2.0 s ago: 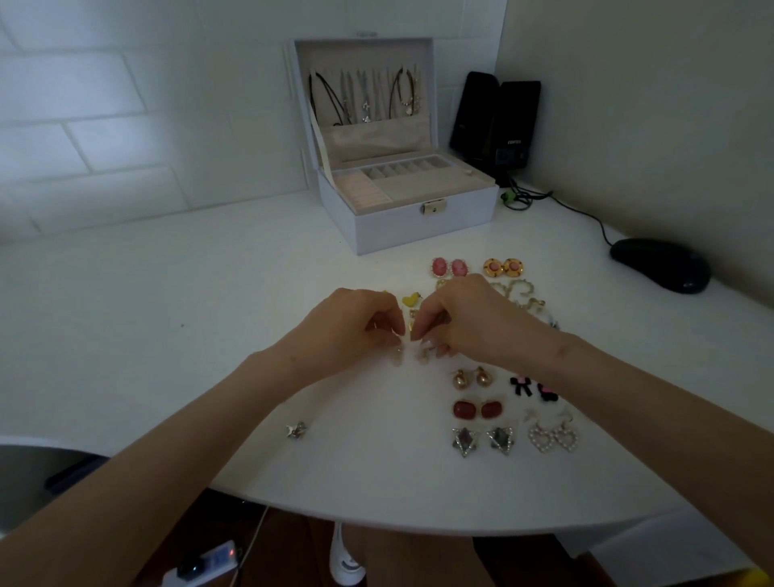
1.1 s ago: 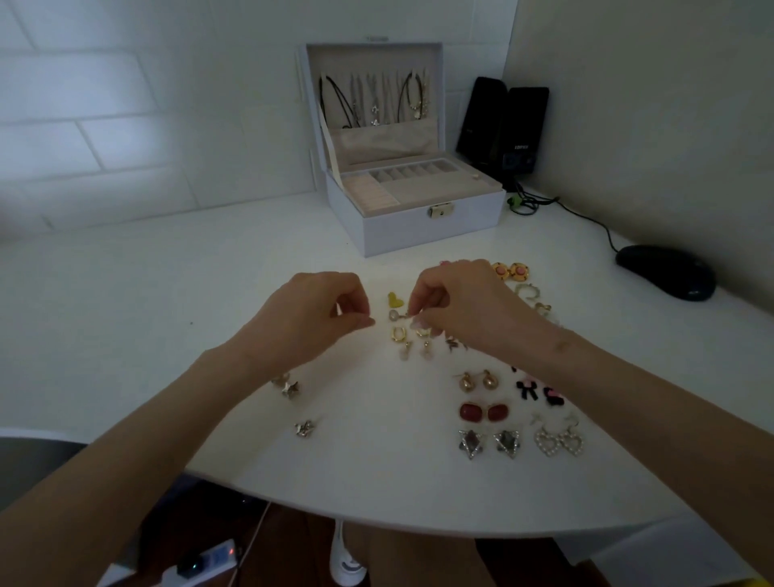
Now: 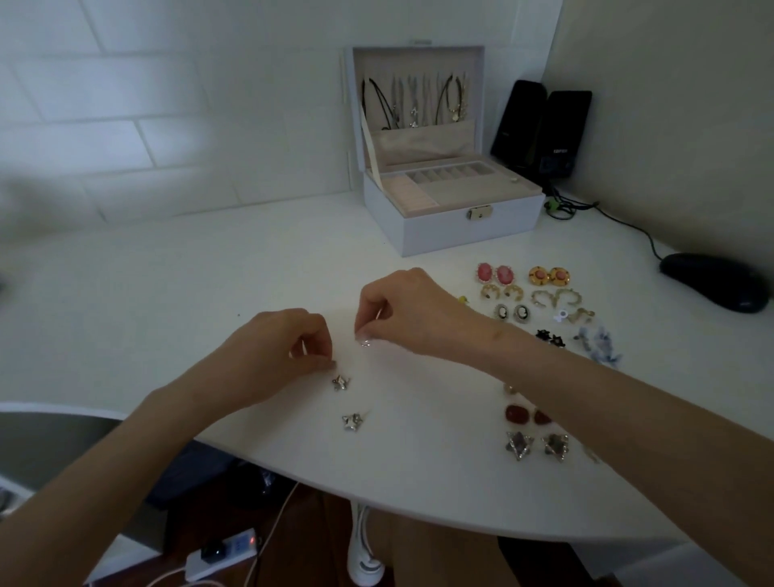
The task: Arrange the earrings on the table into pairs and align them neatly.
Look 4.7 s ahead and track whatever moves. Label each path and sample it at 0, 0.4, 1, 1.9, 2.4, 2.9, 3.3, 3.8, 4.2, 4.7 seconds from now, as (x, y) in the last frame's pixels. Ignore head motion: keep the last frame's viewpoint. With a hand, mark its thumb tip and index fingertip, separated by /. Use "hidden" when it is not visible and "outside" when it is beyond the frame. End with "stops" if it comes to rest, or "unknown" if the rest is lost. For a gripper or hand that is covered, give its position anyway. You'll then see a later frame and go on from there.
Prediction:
small gold crystal earring: (333, 367) (396, 362) (445, 382) (444, 385) (444, 383) (449, 376) stops
small gold crystal earring: (365, 340) (435, 344) (471, 385) (470, 377) (469, 380) (475, 374) (465, 373) stops
left hand: (332, 360)/(329, 359) (399, 351)/(395, 352) (445, 373)/(447, 362) (463, 375)/(437, 371) (448, 376)/(445, 364) (447, 370)/(453, 364) (450, 371)/(453, 365) (442, 356)/(446, 349) (436, 346)/(440, 337) (381, 342)/(385, 340)
right hand: (359, 332)/(357, 331) (429, 339)/(428, 336) (461, 380)/(457, 375) (459, 357)/(453, 359) (465, 369)/(451, 363) (469, 362)/(460, 358) (460, 363)/(461, 353) (481, 338)/(466, 328) (467, 343)/(454, 336) (454, 332)/(448, 326)

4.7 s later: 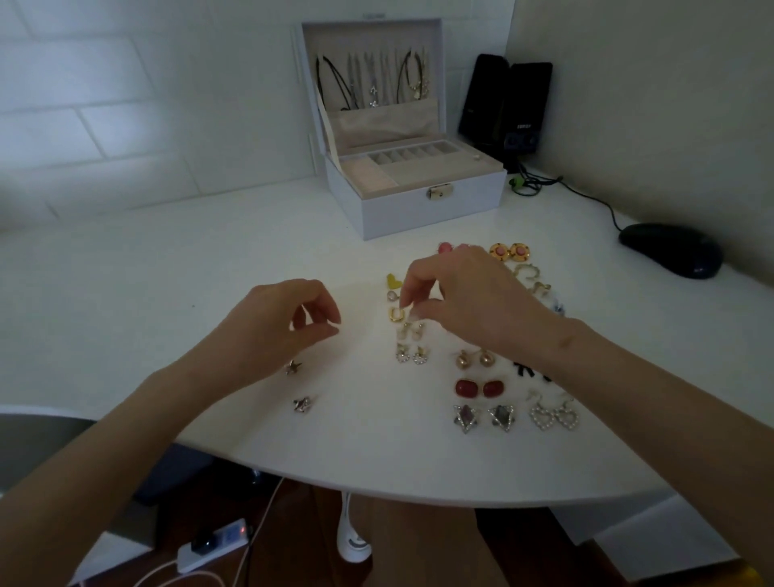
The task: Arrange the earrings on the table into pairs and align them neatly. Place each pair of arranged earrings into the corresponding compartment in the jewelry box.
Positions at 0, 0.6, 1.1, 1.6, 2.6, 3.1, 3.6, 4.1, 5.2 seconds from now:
pink star earring with silver back: (294, 367) (294, 366) (293, 365) (299, 353) (402, 375) (400, 377) (400, 379) (397, 381) (394, 386)
pink star earring with silver back: (302, 404) (300, 403) (361, 397) (387, 333) (418, 360) (419, 380) stops
left hand: (333, 325)/(337, 323) (295, 372)/(298, 366) (302, 374)/(307, 350) (309, 340)/(307, 346) (398, 376)/(404, 372) (401, 378)/(403, 371) (403, 383)/(404, 374) (405, 379)/(408, 370) (412, 290)/(409, 284)
right hand: (407, 312)/(399, 306) (292, 403)/(284, 393) (351, 390)/(350, 387) (385, 328)/(383, 327) (415, 362)/(416, 353) (415, 385)/(405, 375) (421, 378)/(410, 370) (426, 352)/(414, 353) (469, 296)/(461, 296)

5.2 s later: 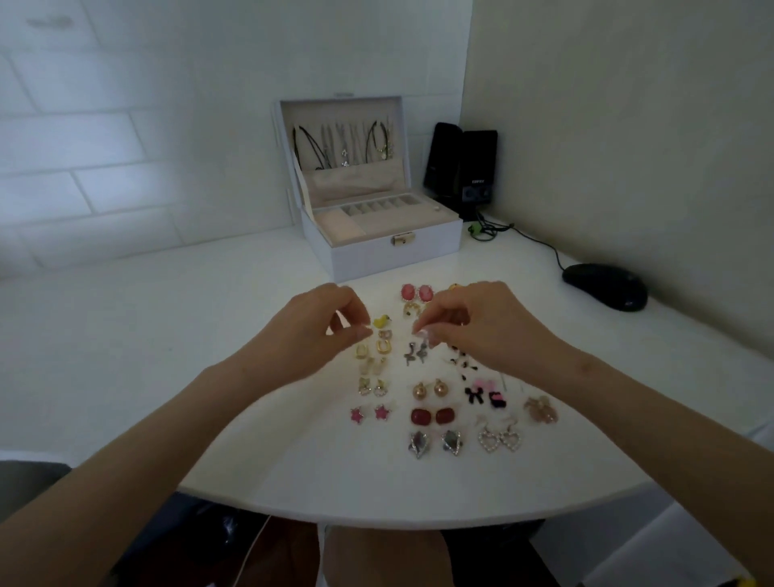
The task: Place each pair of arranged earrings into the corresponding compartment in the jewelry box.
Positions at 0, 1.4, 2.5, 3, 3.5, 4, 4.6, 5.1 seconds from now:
white jewelry box: (380, 221) (390, 227) (409, 231) stops
pink oval earring: (408, 292) (408, 292) (408, 293) (392, 221) (391, 208) hidden hidden hidden
pink oval earring: (426, 293) (426, 293) (427, 294) (423, 224) (399, 202) (391, 215) stops
left hand: (371, 327)/(368, 322) (326, 238)/(323, 245) (414, 282)/(415, 270) (396, 227)/(395, 216) (385, 207)/(390, 201) (379, 208)/(387, 205) (386, 206)/(388, 205) (387, 205)/(387, 203)
right hand: (420, 331)/(413, 331) (456, 224)/(467, 232) (420, 291)/(422, 284) (423, 232)/(428, 221) (388, 215)/(399, 207) (383, 216)/(395, 215) (391, 214)/(396, 216) (394, 215)/(403, 214)

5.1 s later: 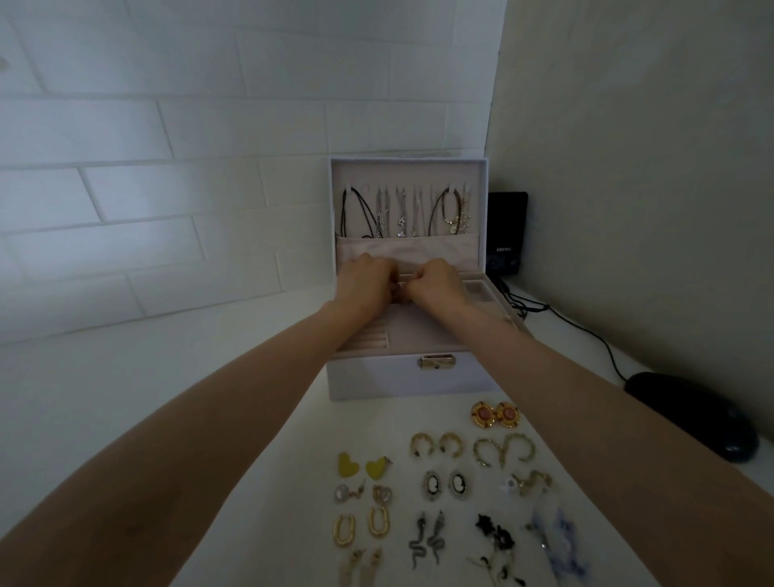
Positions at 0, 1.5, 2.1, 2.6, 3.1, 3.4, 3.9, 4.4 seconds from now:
round gold and orange earring: (483, 414) (485, 411) (477, 277) hidden hidden hidden hidden hidden
round gold and orange earring: (507, 414) (508, 411) (516, 290) (488, 287) (478, 293) stops
left hand: (393, 279)/(394, 275) (502, 409)/(478, 393) (482, 276)/(470, 269) (482, 280)/(473, 271) (457, 261)/(448, 260) (454, 261)/(444, 263) (432, 283)/(429, 281) (422, 280)/(423, 279)
right hand: (402, 292)/(413, 295) (500, 414)/(497, 400) (512, 299)/(512, 287) (481, 295)/(484, 279) (474, 296)/(468, 288) (479, 289)/(479, 284) (465, 288)/(473, 280) (477, 287)/(487, 271)

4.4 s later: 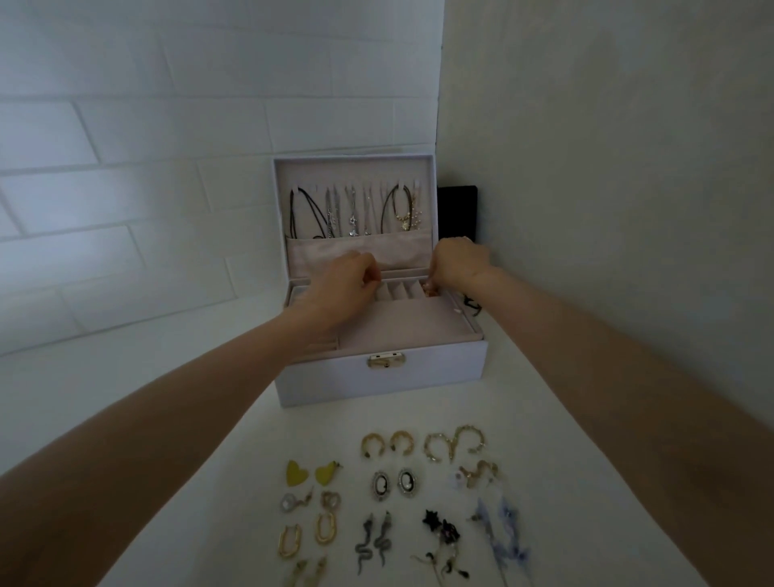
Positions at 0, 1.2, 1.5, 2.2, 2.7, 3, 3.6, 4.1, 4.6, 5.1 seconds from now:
white jewelry box: (374, 316) (374, 316) (374, 316) (374, 316) (374, 316) (374, 316) (374, 316) (374, 316) (376, 319) (382, 345)
round gold and orange earring: hidden (418, 251) (417, 253) (428, 277) (429, 283) (432, 284) (428, 288) (440, 309) stops
left hand: (374, 278)/(375, 277) (415, 248)/(426, 255) (421, 263)/(409, 250) (396, 260)/(401, 258) (395, 272)/(406, 269) (400, 280)/(428, 283) (387, 282)/(405, 279) (296, 308)/(279, 278) (280, 324)/(279, 319) (273, 347)/(273, 340)
right hand: (432, 282)/(441, 266) (429, 243)/(429, 243) (421, 252)/(414, 248) (425, 278)/(422, 267) (424, 276)/(423, 270) (428, 276)/(427, 271) (429, 287)/(436, 283) (460, 304)/(470, 308) (472, 311)/(479, 327) (488, 339)/(502, 355)

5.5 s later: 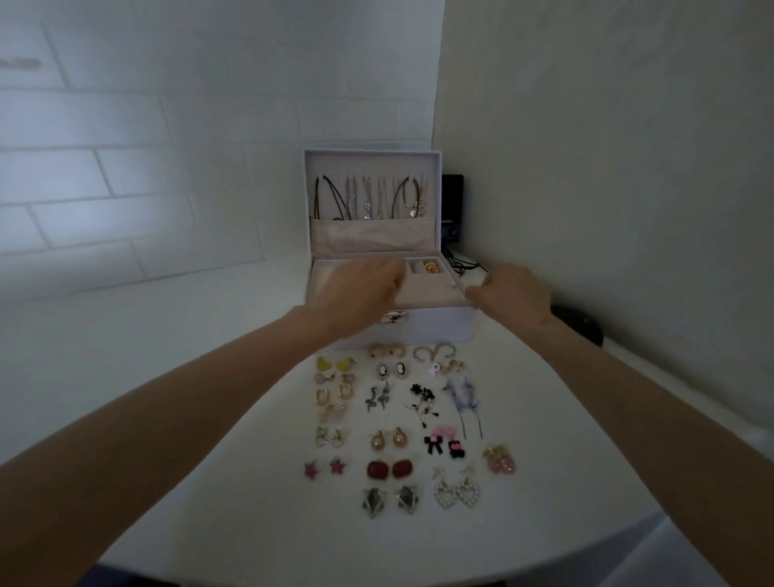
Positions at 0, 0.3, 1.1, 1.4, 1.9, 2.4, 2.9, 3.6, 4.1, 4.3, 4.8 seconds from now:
large textured gold hoop earring: (423, 353) (425, 353) (429, 351) (425, 291) (397, 277) (375, 266) stops
large textured gold hoop earring: (445, 352) (445, 347) (456, 314) (460, 283) (423, 258) (382, 269) stops
left hand: (389, 279)/(393, 277) (432, 351)/(430, 327) (427, 337)/(422, 331) (421, 287)/(420, 280) (387, 237)/(390, 234) (376, 251)/(382, 249) (378, 252)/(384, 245) (380, 253)/(382, 243) (377, 251)/(382, 243) (385, 239)/(385, 234) (385, 340)/(382, 338)
right hand: (473, 289)/(487, 303) (448, 327)/(462, 330) (456, 310)/(462, 310) (468, 280)/(472, 278) (433, 257)/(426, 252) (391, 266)/(378, 262) (406, 248)/(394, 244) (408, 251)/(397, 246) (408, 250)/(397, 247) (398, 255)/(389, 252) (399, 338)/(388, 335)

